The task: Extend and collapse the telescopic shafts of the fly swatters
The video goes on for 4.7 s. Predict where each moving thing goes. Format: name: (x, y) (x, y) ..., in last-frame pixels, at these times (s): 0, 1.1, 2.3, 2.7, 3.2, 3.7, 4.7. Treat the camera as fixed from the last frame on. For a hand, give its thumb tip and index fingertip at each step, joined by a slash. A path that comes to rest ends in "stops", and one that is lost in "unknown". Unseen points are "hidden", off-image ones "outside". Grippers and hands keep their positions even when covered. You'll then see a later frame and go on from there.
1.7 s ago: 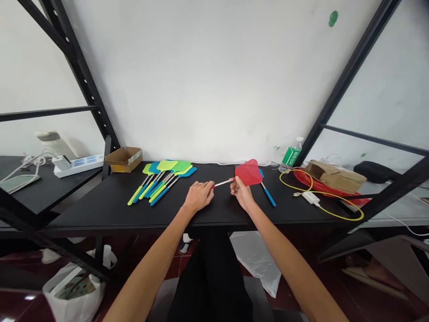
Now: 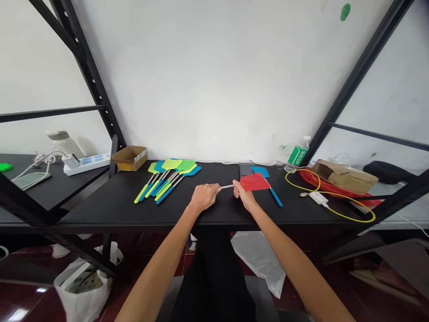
left hand: (219, 189)/(218, 191) (221, 189)/(219, 192) (221, 189)/(220, 190) (208, 178)/(208, 179) (205, 177)/(203, 189) (207, 176)/(207, 180) (206, 176)/(207, 183)
right hand: (233, 180)/(239, 192) (232, 181)/(240, 191) (234, 180)/(242, 191) (243, 175)/(249, 187) (241, 176)/(247, 188) stops

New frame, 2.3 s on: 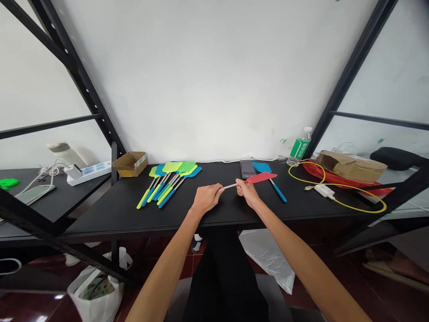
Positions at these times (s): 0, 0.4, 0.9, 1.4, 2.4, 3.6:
left hand: (223, 189)/(222, 190) (208, 179)/(209, 179) (205, 178)/(204, 190) (207, 177)/(208, 181) (206, 177)/(208, 184) unknown
right hand: (235, 179)/(244, 190) (244, 173)/(251, 185) stops

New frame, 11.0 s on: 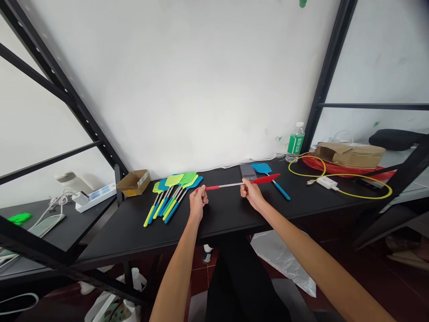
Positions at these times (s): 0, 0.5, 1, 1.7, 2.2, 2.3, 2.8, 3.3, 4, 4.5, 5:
left hand: (205, 185)/(202, 197) (209, 187)/(210, 194) (207, 185)/(206, 195) (209, 187)/(208, 185) (207, 185)/(206, 194) (206, 185)/(206, 196) (208, 186)/(212, 187) (203, 184)/(206, 196) (208, 185)/(208, 195) (206, 184)/(207, 198) (216, 190)/(215, 194)

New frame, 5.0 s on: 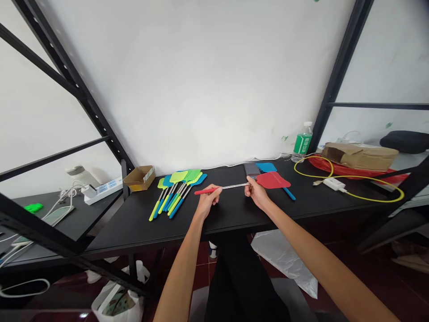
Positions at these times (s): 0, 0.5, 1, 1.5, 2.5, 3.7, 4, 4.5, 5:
right hand: (246, 177)/(249, 190) (243, 180)/(243, 190) (249, 175)/(244, 191) (251, 173)/(243, 192) (247, 176)/(244, 191) (244, 179)/(247, 194) (241, 181)/(241, 194) (246, 178)/(243, 189) (242, 181)/(241, 194)

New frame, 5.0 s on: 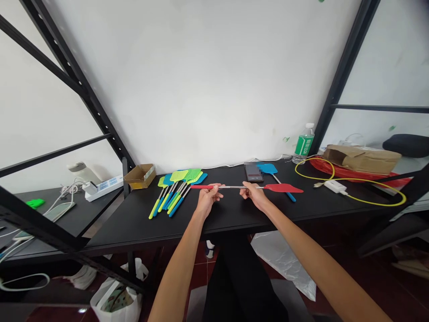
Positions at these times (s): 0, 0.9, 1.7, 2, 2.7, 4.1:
red telescopic fly swatter: (246, 187) (244, 189) (243, 189) (240, 185) (230, 182) (229, 186)
left hand: (219, 185)/(221, 185) (224, 191)/(225, 187) (219, 181)/(221, 186) (215, 182)/(217, 184) (204, 180)/(210, 183) (217, 181)/(220, 187)
right hand: (242, 181)/(240, 194) (241, 181)/(241, 198) (237, 184)/(234, 194) (243, 180)/(238, 190) (247, 176)/(243, 184) (242, 180)/(245, 191)

